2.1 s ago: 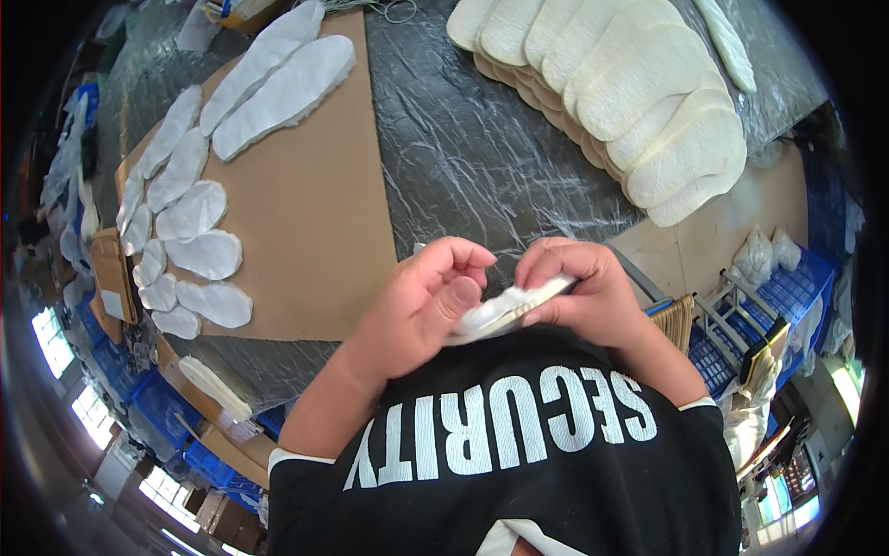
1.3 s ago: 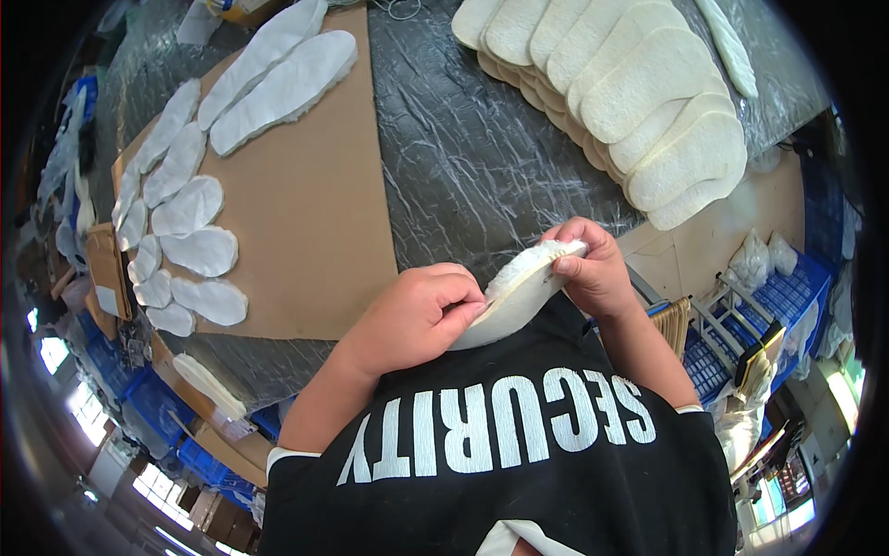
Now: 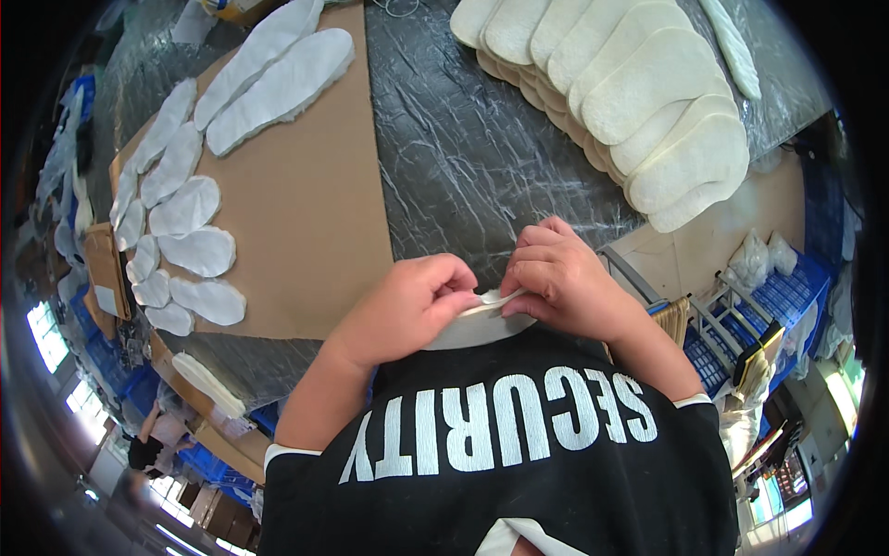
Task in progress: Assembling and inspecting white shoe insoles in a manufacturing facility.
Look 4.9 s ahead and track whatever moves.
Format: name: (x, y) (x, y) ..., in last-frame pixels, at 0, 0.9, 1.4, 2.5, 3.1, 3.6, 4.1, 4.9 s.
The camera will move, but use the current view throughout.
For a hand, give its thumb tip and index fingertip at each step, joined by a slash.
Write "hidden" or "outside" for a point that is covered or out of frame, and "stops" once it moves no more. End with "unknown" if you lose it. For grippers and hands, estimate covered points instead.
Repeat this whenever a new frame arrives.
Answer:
fleece-lined cream insole: (489, 311) (479, 330) (465, 333) (464, 307) (469, 307) (474, 310) stops
left hand: (471, 305)/(468, 298) (460, 321)/(471, 319) (457, 325)/(463, 320) (440, 302)/(445, 276) (425, 308)/(448, 309) (426, 321)/(449, 320) (431, 325)/(452, 323) (432, 330)/(453, 326)
right hand: (507, 317)/(513, 296) (508, 323)/(499, 312) (488, 336)/(480, 328) (502, 318)/(490, 302) (512, 298)/(503, 261) (513, 299)/(499, 280) (513, 296)/(498, 277) (514, 291)/(501, 280)

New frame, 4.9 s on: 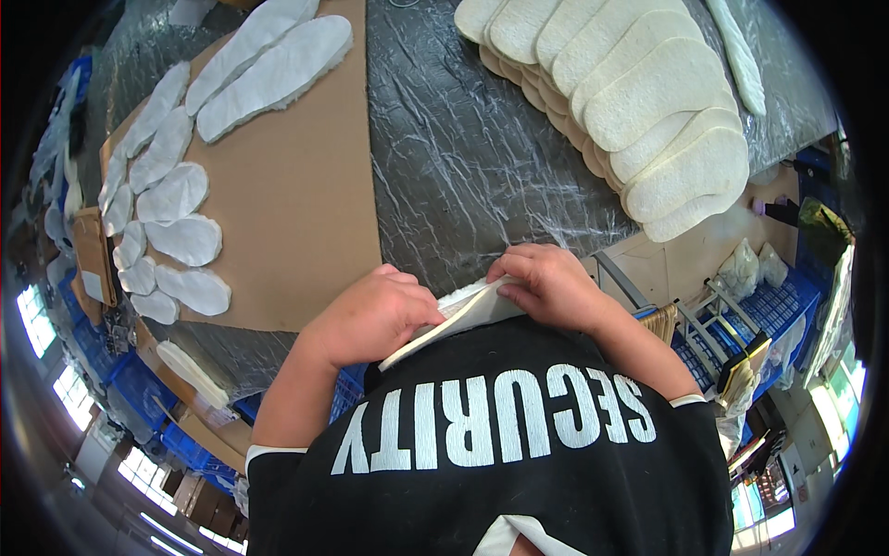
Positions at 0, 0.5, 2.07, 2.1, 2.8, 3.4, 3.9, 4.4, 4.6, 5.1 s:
fleece-lined cream insole: (468, 307) (467, 311) (461, 330) (461, 330) (458, 325) (438, 322) (433, 326) (448, 274) (455, 259) (444, 255)
left hand: (419, 328)/(441, 325) (429, 337)/(441, 329) (440, 352)/(438, 349) (440, 352)/(438, 349) (442, 353)/(440, 347) (411, 334)/(408, 323) (405, 333)/(404, 324) (381, 225)/(388, 215) (376, 220)/(369, 205) (385, 208)/(385, 215)
right hand: (505, 292)/(492, 280) (503, 294)/(487, 288) (492, 335)/(482, 313) (490, 336)/(481, 314) (481, 336)/(476, 322) (477, 323)/(470, 308) (460, 331)/(455, 314) (455, 273)/(453, 257) (459, 252)/(460, 236) (452, 255)/(453, 240)

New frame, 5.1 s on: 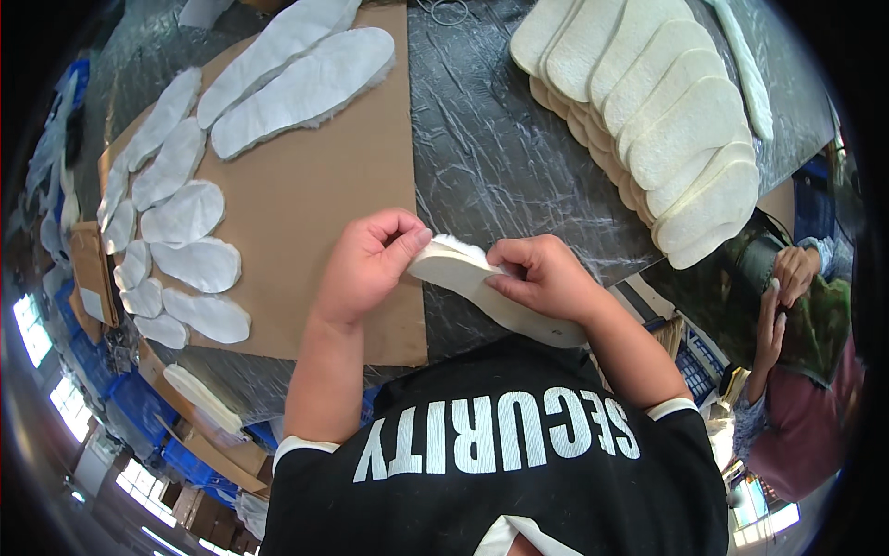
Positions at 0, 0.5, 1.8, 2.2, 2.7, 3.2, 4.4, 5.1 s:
fleece-lined cream insole: (486, 288) (484, 283) (526, 250) (529, 246) (525, 242) (505, 227) (496, 256) (498, 241)
left hand: (429, 240)/(428, 247) (433, 226)/(429, 234) (495, 194)/(490, 196) (538, 250)/(517, 246) (496, 240)/(506, 242) (507, 252)/(487, 236) (509, 295)/(511, 308) (519, 312)/(499, 311)
right hand: (492, 286)/(491, 270) (479, 267)/(487, 244) (545, 186)/(532, 173) (557, 187)/(543, 163) (567, 179)/(551, 159) (515, 217)/(522, 172) (492, 216)/(475, 184) (503, 197)/(497, 163)

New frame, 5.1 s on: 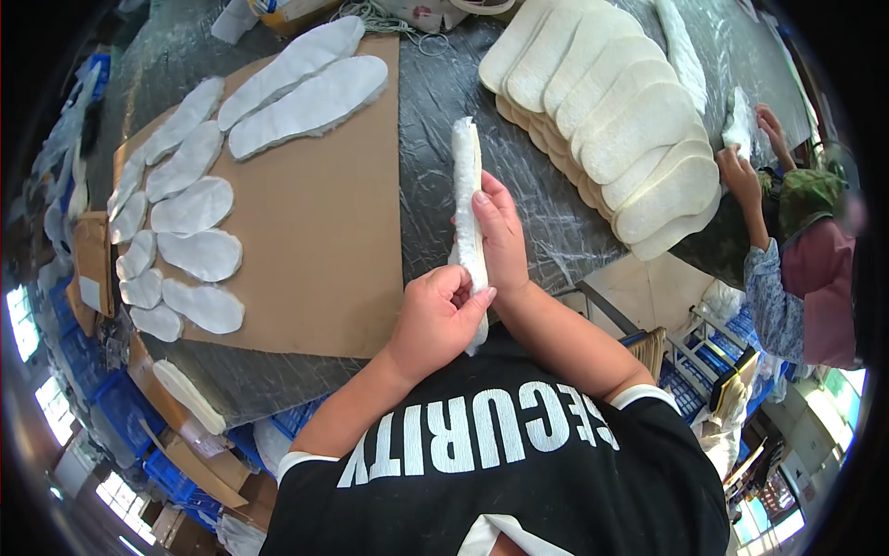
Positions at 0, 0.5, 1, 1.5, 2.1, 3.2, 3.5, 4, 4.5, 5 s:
fleece-lined cream insole: (469, 236) (466, 239) (452, 250) (451, 250) (459, 211) (491, 247) (478, 267) (471, 281) (474, 262) (518, 236)
left hand: (490, 299)/(472, 299) (493, 297)/(460, 307) (477, 277)/(471, 304) (468, 275)/(465, 297) (440, 264)/(437, 257) (494, 280)/(474, 253) (484, 260)/(475, 254) (491, 249)/(495, 246) (497, 212)/(501, 217) (435, 130)/(436, 129)
right hand: (473, 197)/(471, 173) (462, 210)/(463, 184) (473, 235)/(446, 209) (473, 249)/(449, 219) (460, 229)/(464, 193) (543, 239)/(521, 216) (525, 238)/(516, 219) (527, 213)/(504, 223) (510, 231)/(511, 223) (542, 249)/(545, 209)

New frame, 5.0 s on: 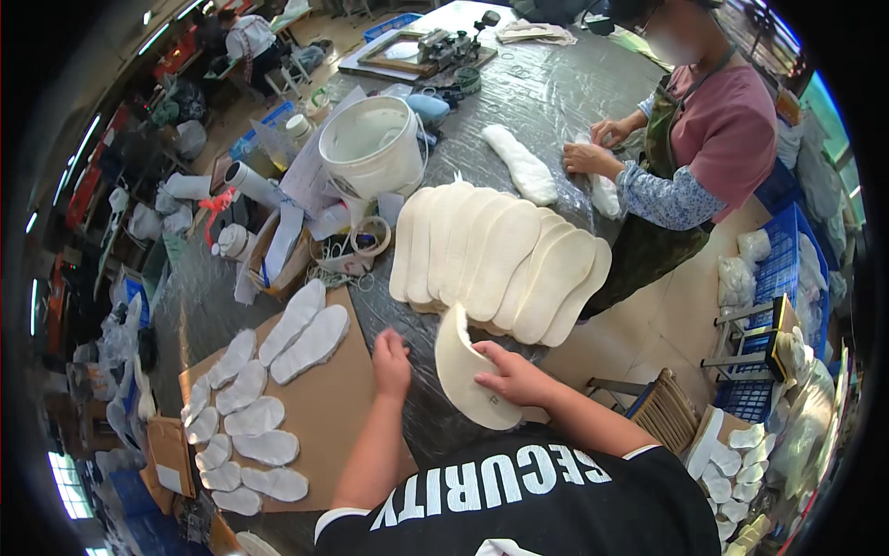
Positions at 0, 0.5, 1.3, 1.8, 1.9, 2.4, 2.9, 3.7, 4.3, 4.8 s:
fleece-lined cream insole: (469, 378) (515, 153) (527, 139) stops
white fleece insole liner: (310, 345) (310, 345) (310, 345) (337, 366) (361, 392) (399, 421) (410, 411) stops
cream felt insole: (554, 285) (554, 285) (554, 285) (554, 285) (554, 285) (554, 285) (554, 285) (562, 277) (524, 271) (430, 377)
left hand: (397, 333)/(401, 331) (431, 367)/(423, 356) (384, 346)/(381, 339) (357, 382)/(355, 377) (381, 408)/(378, 401) (376, 441)/(375, 426) (353, 430)/(353, 429) (529, 334)/(519, 317) (474, 311)/(485, 301) (431, 440)/(394, 391)
right hand: (477, 378)/(473, 352) (517, 159)/(509, 138) (455, 395)/(444, 374) (461, 386)/(459, 367) (453, 372)/(457, 354) (467, 365)/(465, 363) (491, 367)/(485, 356) (553, 321)/(565, 301) (568, 270)/(530, 276) (450, 382)/(441, 371)

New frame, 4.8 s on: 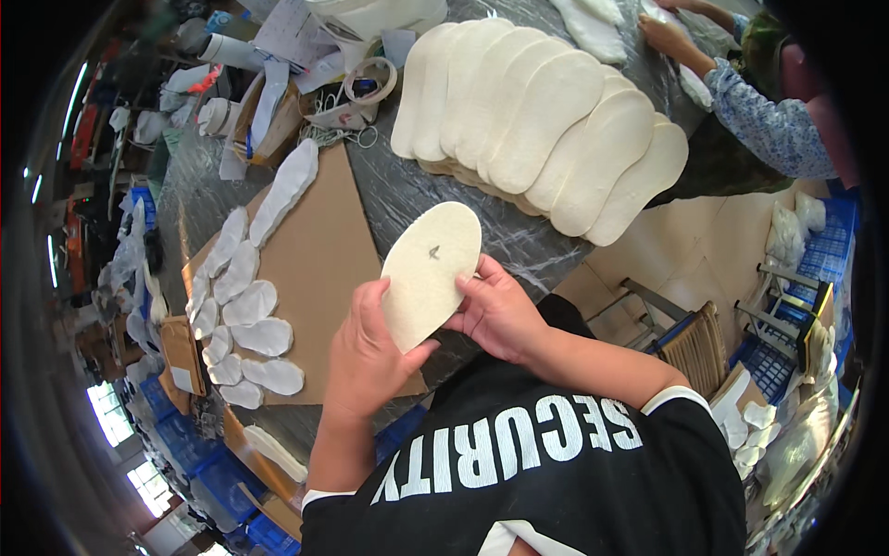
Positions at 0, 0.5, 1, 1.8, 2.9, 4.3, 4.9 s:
white fleece insole liner: (405, 308) (405, 308) hidden hidden (390, 285) (347, 300) (362, 304)
cream felt insole: (428, 272) (424, 293) (434, 290) (437, 289) (409, 304) (400, 293) (412, 296)
left hand: (429, 348)/(385, 283) (398, 351)/(389, 318) (400, 347)/(399, 314) (405, 348)/(404, 313) (393, 349)/(378, 323) (345, 329)/(350, 321) (389, 323)/(393, 323)
right hand: (459, 274)/(449, 256) (489, 292)/(479, 267) (488, 292)/(474, 271) (487, 292)/(472, 272) (483, 327)/(443, 262) (404, 322)/(384, 307) (409, 306)/(403, 296)

